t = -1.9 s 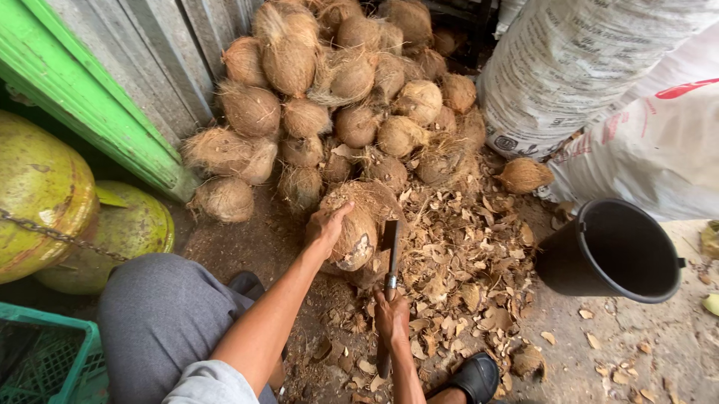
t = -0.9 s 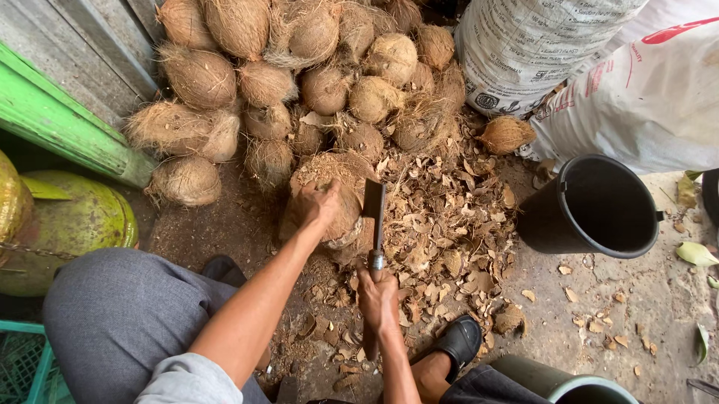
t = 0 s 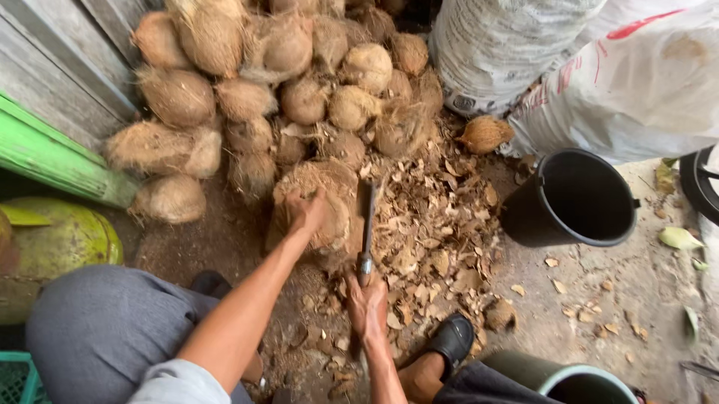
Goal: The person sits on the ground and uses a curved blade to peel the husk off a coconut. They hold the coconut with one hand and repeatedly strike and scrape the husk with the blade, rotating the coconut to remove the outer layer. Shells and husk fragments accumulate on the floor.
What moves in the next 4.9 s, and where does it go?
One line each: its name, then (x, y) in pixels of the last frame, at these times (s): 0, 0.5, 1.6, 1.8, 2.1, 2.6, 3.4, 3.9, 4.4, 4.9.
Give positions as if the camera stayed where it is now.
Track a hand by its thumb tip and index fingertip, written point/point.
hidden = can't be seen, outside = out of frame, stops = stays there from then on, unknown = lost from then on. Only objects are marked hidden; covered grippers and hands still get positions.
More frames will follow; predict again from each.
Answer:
partly shelled brown coconut: (321, 220) (315, 220) (311, 219) (312, 219) (313, 217) (312, 212) (307, 223) (305, 222) (304, 230) (314, 228)
cleaver with wooden handle: (366, 263) (352, 263) (379, 257) (374, 261) (388, 251) (344, 259) (346, 266) (359, 259) (354, 267) (363, 269)
left hand: (325, 197)/(303, 190) (307, 183)/(297, 199) (303, 184)/(292, 201) (306, 184)/(301, 204) (309, 188)/(289, 197) (313, 180)/(289, 186) (308, 194)/(284, 195) (301, 187)/(271, 193) (300, 185)/(268, 188) (306, 187)/(274, 197)
right hand: (350, 264)/(352, 284) (338, 272)/(336, 287) (358, 265)/(358, 289) (347, 262)/(347, 282) (355, 260)/(352, 281) (338, 267)/(332, 278) (335, 280)/(335, 295) (340, 268)/(340, 281) (337, 270)/(339, 284) (344, 273)/(342, 286)

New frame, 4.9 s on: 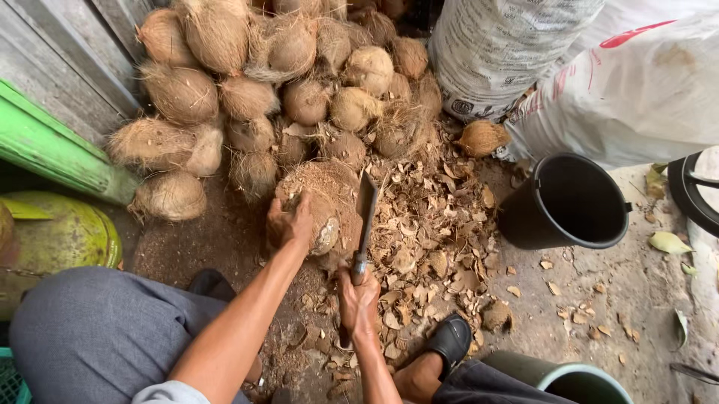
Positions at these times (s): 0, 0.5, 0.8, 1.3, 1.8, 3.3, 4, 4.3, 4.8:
partly shelled brown coconut: (312, 223) (303, 222) (306, 217) (295, 217) (296, 218) (298, 216) (301, 220) (296, 221) (304, 221)
cleaver with wooden handle: (361, 263) (343, 263) (341, 257) (336, 263) (361, 249) (342, 249) (378, 245) (344, 252) (363, 257)
left hand: (304, 184)/(273, 194) (297, 188)/(284, 199) (300, 189)/(279, 199) (293, 191)/(271, 205) (294, 186)/(284, 196) (290, 181)/(286, 191) (288, 186)/(284, 202) stops
right hand: (343, 267)/(341, 279) (330, 271)/(331, 282) (332, 271)/(327, 281) (322, 275)/(325, 286) (345, 259)/(345, 273) (327, 260)/(332, 277) (347, 256)/(347, 271) (331, 259)/(330, 277) (339, 257)/(339, 275)

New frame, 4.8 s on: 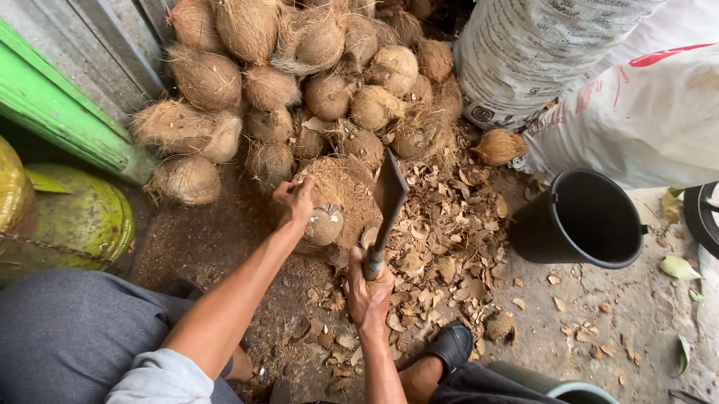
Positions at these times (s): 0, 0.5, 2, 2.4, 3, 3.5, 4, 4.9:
cleaver with wooden handle: (376, 259) (355, 259) (374, 256) (380, 259) (354, 257) (367, 254) (359, 255) (354, 262)
left hand: (305, 182)/(300, 193) (304, 175)/(300, 183) (308, 182)/(288, 182) (305, 180)/(285, 181) (309, 181)/(291, 175) (311, 182)/(288, 180) (309, 186)/(298, 192) (314, 178)/(293, 178)
right hand: (352, 258)/(351, 275) (339, 254)/(337, 274) (351, 261)/(348, 272) (350, 260)/(349, 277) (338, 263)/(340, 281) (345, 255)/(343, 274) (340, 259)/(335, 274) (344, 268)/(341, 277)

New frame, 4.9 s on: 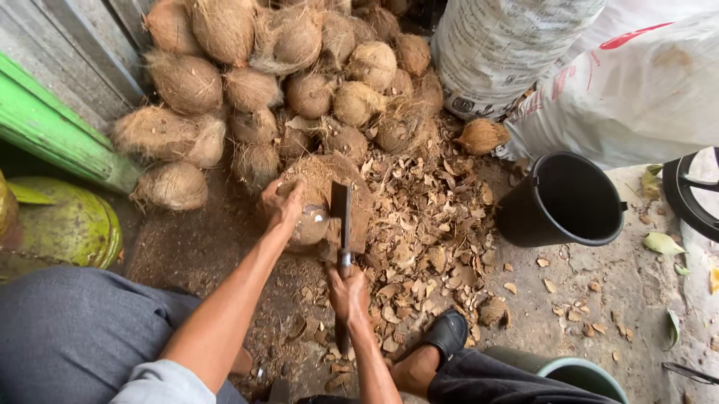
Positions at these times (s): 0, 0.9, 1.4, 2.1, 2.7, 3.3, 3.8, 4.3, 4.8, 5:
partly shelled brown coconut: (306, 217) (299, 228) (301, 218) (289, 217) (291, 218) (292, 215) (293, 216) (292, 217) (292, 212) (296, 212)
cleaver with wooden handle: (344, 258) (353, 260) (356, 249) (348, 254) (345, 248) (333, 256) (337, 249) (337, 252) (341, 245) (344, 248)
left hand: (300, 179)/(279, 181) (293, 180)/(268, 184) (285, 185)/(279, 196) (277, 179)/(271, 190) (281, 185)/(272, 202) (280, 183)/(273, 203) (281, 181)/(274, 199) stops
right hand: (334, 265)/(331, 274) (333, 258)/(334, 275) (330, 260)/(328, 274) (336, 264)/(339, 273) (332, 256)/(335, 270) (327, 256)/(322, 267) (324, 254)/(322, 271) (332, 266)/(332, 277) (328, 254)/(335, 276) (325, 252)/(328, 272)

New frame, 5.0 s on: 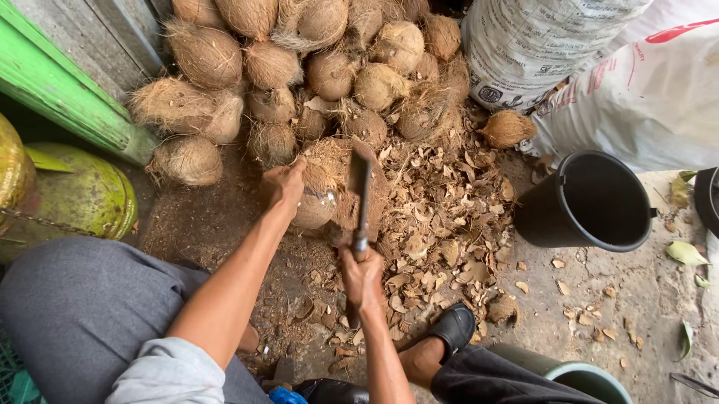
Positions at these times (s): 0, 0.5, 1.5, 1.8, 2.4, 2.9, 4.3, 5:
cleaver with wooden handle: (361, 239) (346, 244) (365, 227) (350, 251) (365, 244) (356, 239) (386, 240) (383, 236)
left hand: (299, 165)/(295, 180) (303, 163)/(283, 167) (304, 164)/(294, 177) (307, 166)/(299, 175) (293, 159)/(287, 176) (309, 162)/(302, 172) (320, 167)/(300, 171) (320, 164)/(298, 167)
right hand: (342, 242)/(343, 262) (330, 245)/(332, 260) (347, 240)/(348, 256) (336, 255)/(344, 273) (346, 243)/(344, 259) (340, 248)/(335, 263) (360, 238)/(359, 258) (360, 232)/(361, 250)

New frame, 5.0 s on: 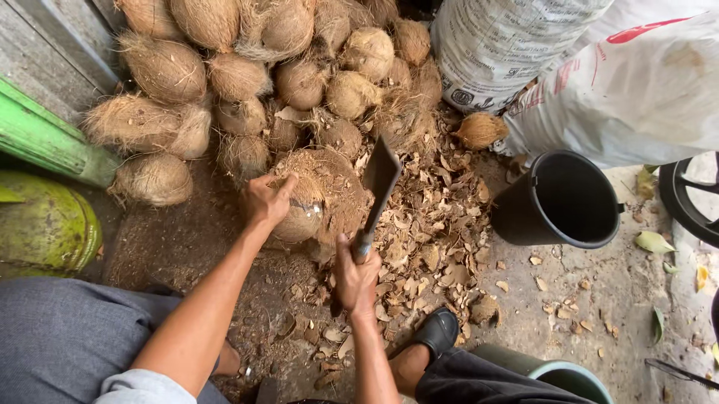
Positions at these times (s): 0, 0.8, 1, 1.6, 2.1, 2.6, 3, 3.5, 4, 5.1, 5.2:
cleaver with wooden handle: (364, 245) (336, 254) (331, 263) (331, 254) (337, 256) (348, 250) (344, 252) (351, 252) (340, 248) (345, 256) (339, 256)
left hand: (297, 174)/(274, 178) (291, 182)/(280, 183) (289, 180)/(278, 182) (288, 172)/(285, 181) (294, 171)/(284, 175) (292, 173)/(273, 174) (295, 172)/(278, 175) (294, 177)/(283, 180) (283, 169)/(276, 171) (290, 173)/(283, 176) (291, 167)/(289, 176)
right hand: (341, 243)/(343, 261) (315, 266)/(318, 279) (319, 271)/(317, 284) (322, 261)/(319, 276) (320, 260)/(323, 278) (329, 253)/(331, 271) (327, 253)/(328, 273) (332, 252)/(332, 272) (326, 259)/(323, 272) (329, 249)/(327, 267) (323, 257)/(318, 267)

